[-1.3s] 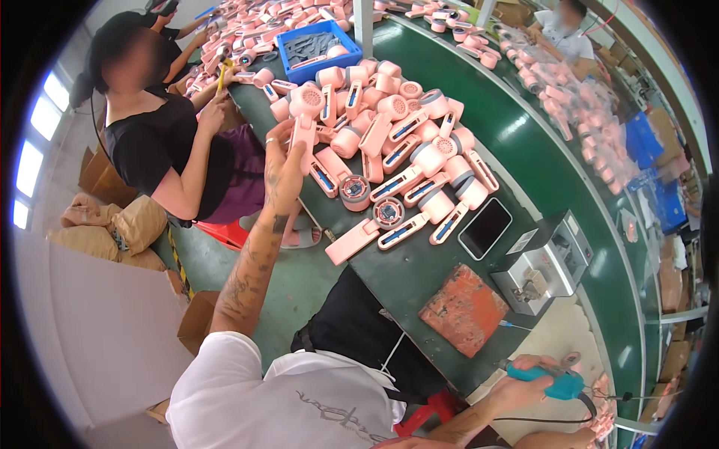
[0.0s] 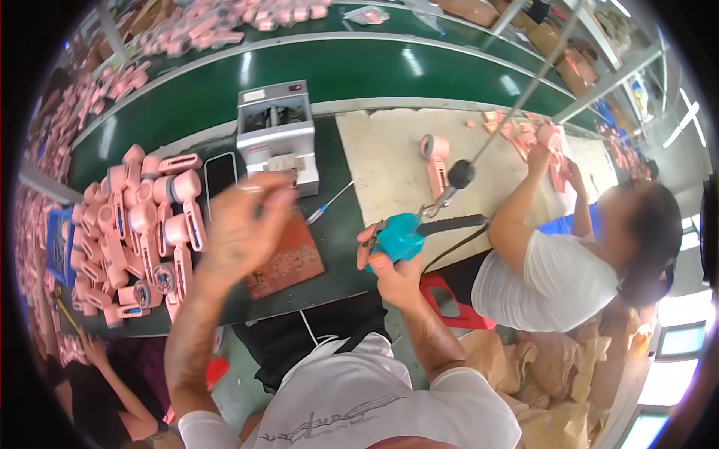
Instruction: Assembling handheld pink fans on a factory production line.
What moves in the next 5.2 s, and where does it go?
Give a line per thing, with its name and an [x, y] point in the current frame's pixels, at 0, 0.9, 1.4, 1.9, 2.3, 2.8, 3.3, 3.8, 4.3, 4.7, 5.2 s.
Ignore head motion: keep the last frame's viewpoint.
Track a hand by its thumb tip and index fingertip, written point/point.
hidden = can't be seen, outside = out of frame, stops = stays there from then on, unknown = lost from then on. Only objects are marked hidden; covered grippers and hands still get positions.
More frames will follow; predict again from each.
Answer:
teal electric screwdriver: [398, 239] [443, 239] [323, 122] [338, 150] [333, 162] [325, 153] [315, 125] [343, 179] [340, 183] [425, 143] [383, 157]
pink handheld fan: [435, 164] [346, 217] [306, 236] [305, 232] [303, 233] [303, 232] [303, 232] [300, 233] [295, 230] [311, 249] [102, 215]
left hand: [289, 195]/[285, 181] [343, 230]/[340, 221] [312, 246]/[302, 221] [312, 243]/[298, 219] [312, 246]/[296, 226] [312, 242]/[298, 227] [303, 241]/[300, 223] [300, 241]/[298, 224] [297, 236]/[298, 220] [316, 252]/[314, 240] [113, 232]/[98, 216]
right hand: [372, 257]/[365, 237] [413, 249]/[407, 230] [291, 128]/[289, 133] [303, 157]/[301, 158] [304, 172]/[308, 172] [301, 161]/[305, 171] [285, 133]/[286, 140] [311, 195]/[310, 185] [304, 205]/[310, 203] [432, 144]/[396, 136] [361, 150]/[365, 145]

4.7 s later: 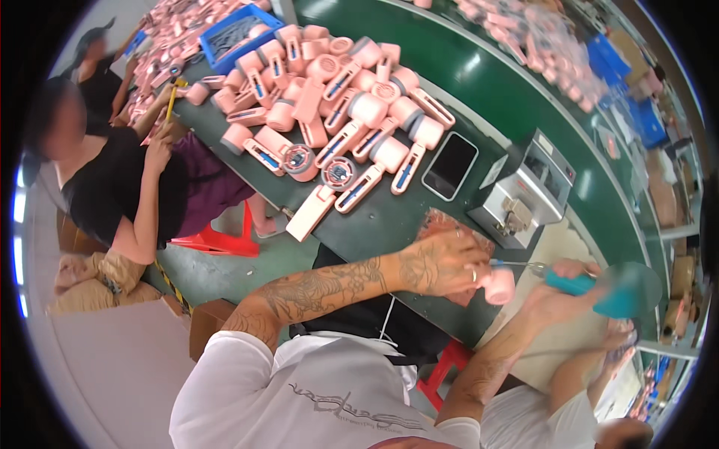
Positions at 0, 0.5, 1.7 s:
teal electric screwdriver: [601, 287] [567, 265] [538, 266]
pink handheld fan: [481, 280] [334, 65] [368, 60]
left hand: [473, 281]/[481, 272] [323, 87]/[316, 59] [434, 249]/[441, 241]
right hand: [605, 293]/[590, 264] [564, 248]/[561, 243] [522, 271]/[537, 240]

